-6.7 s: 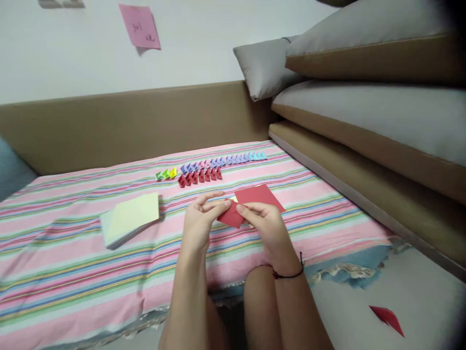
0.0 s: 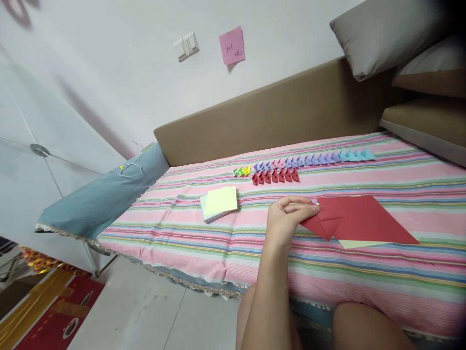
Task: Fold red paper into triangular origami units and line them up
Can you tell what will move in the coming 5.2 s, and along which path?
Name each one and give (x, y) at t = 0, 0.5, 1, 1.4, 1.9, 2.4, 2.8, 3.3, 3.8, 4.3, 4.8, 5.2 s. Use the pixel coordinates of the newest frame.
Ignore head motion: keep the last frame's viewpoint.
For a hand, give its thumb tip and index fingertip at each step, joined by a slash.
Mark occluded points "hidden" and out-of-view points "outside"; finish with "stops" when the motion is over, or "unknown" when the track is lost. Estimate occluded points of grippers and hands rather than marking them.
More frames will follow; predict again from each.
folded red paper: (323, 223) (300, 195) (295, 190) (298, 190) (298, 187) (293, 187) (293, 188) (296, 195) (302, 187) (302, 182) (309, 178) (305, 179)
left hand: (326, 207)/(311, 204) (300, 178)/(291, 182) (293, 179)/(286, 179) (293, 174)/(288, 175) (294, 174)/(291, 176) (288, 172)/(288, 177) (290, 175)/(289, 178) (296, 181)/(291, 182) (301, 183)/(297, 183) (298, 176)/(295, 175) (304, 181)/(299, 183) (301, 178)/(299, 174)

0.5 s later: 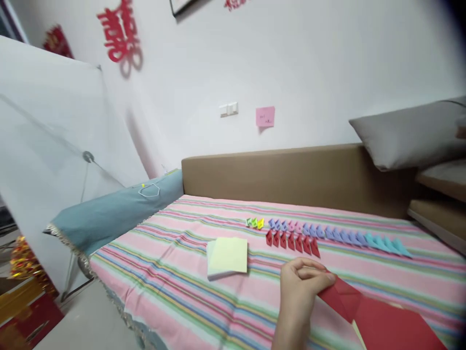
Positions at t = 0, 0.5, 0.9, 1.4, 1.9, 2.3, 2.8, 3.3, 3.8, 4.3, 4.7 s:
folded red paper: (339, 296) (327, 279) (331, 280) (331, 277) (326, 276) (326, 276) (328, 285) (336, 277) (337, 272) (345, 271) (341, 271)
left hand: (339, 275)/(325, 271) (326, 264)/(316, 260) (326, 259)/(319, 255) (328, 260)/(322, 259) (320, 255)/(319, 259) (322, 258)/(320, 261) (328, 267)/(321, 264) (335, 273)/(329, 269) (332, 263)/(327, 259) (341, 274)/(333, 272) (337, 268)/(332, 260)

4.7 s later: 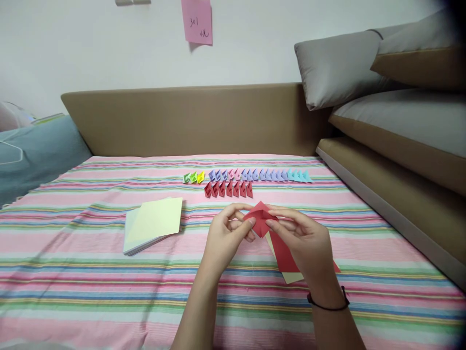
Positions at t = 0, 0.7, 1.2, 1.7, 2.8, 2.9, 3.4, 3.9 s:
folded red paper: (261, 219) (259, 216) (262, 213) (255, 221) (270, 221) (270, 220) (271, 215) (270, 214)
left hand: (257, 218)/(255, 210) (256, 215)/(255, 211) (272, 224)/(257, 199) (254, 215)/(246, 204) (263, 225)/(267, 226) (264, 223)/(267, 222) (266, 219)/(266, 203) (268, 219)/(264, 201)
right hand: (269, 221)/(269, 214) (264, 218)/(267, 216) (264, 215)/(268, 217) (267, 231)/(257, 224) (280, 223)/(281, 221) (280, 222)/(282, 218) (281, 218)/(284, 214) (282, 219)/(283, 216)

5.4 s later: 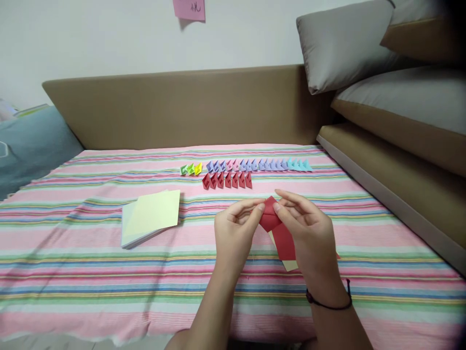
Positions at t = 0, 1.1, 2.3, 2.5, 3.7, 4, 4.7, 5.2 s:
folded red paper: (270, 214) (271, 222) (264, 213) (265, 215) (263, 216) (262, 208) (256, 214) (262, 216)
left hand: (266, 207)/(267, 202) (275, 216)/(272, 217) (267, 212)/(267, 213) (264, 209)/(269, 211) (260, 210)/(258, 205) (260, 204)/(261, 204) (255, 204)/(255, 198) (259, 207)/(256, 205)
right hand: (275, 204)/(278, 195) (275, 204)/(272, 204) (266, 211)/(266, 202) (267, 212)/(269, 204) (269, 212)/(270, 202) (262, 212)/(261, 204) (270, 221)/(261, 220) (275, 222)/(261, 220)

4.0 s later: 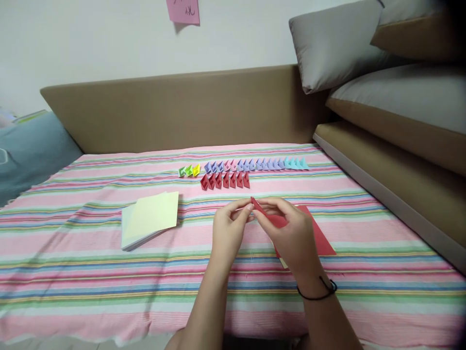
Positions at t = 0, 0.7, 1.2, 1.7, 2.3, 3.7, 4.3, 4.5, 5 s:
folded red paper: (257, 207) (251, 214) (257, 215) (266, 207) (265, 203) (268, 206) (261, 210) (262, 210) (271, 214)
left hand: (254, 203)/(256, 203) (250, 204)/(250, 198) (254, 206)/(251, 205) (261, 220)/(261, 211) (258, 210)/(256, 196) (261, 210)/(266, 201) (270, 213)/(262, 205) (269, 213)/(262, 207) (268, 209)/(261, 209)
right hand: (256, 211)/(256, 204) (265, 220)/(255, 219) (269, 220)/(255, 219) (275, 216)/(266, 212) (276, 207)/(281, 206) (272, 205)/(272, 197) (268, 207)/(269, 204) (267, 207)/(267, 205) (270, 202)/(268, 206)

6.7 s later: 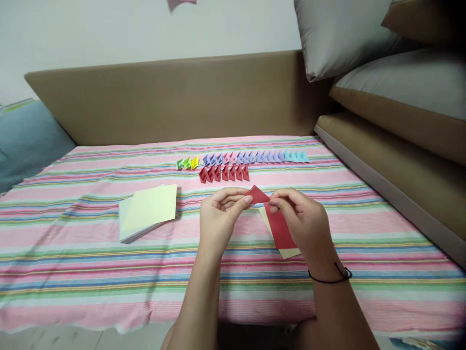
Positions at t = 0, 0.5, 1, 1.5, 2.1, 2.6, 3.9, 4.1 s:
folded red paper: (257, 195) (254, 191) (256, 194) (253, 193) (258, 199) (254, 209) (255, 213) (254, 209)
left hand: (254, 197)/(250, 192) (251, 194)/(246, 190) (253, 196)/(248, 192) (249, 195)/(245, 191) (257, 200)/(253, 193) (255, 201)/(255, 206) (257, 207)/(255, 207) (254, 204)/(252, 206)
right hand: (276, 199)/(272, 205) (254, 199)/(256, 195) (263, 195)/(262, 197) (267, 193)/(264, 203) (260, 201)/(260, 202) (266, 199)/(262, 190) (256, 207)/(258, 194) (256, 205)/(259, 192)

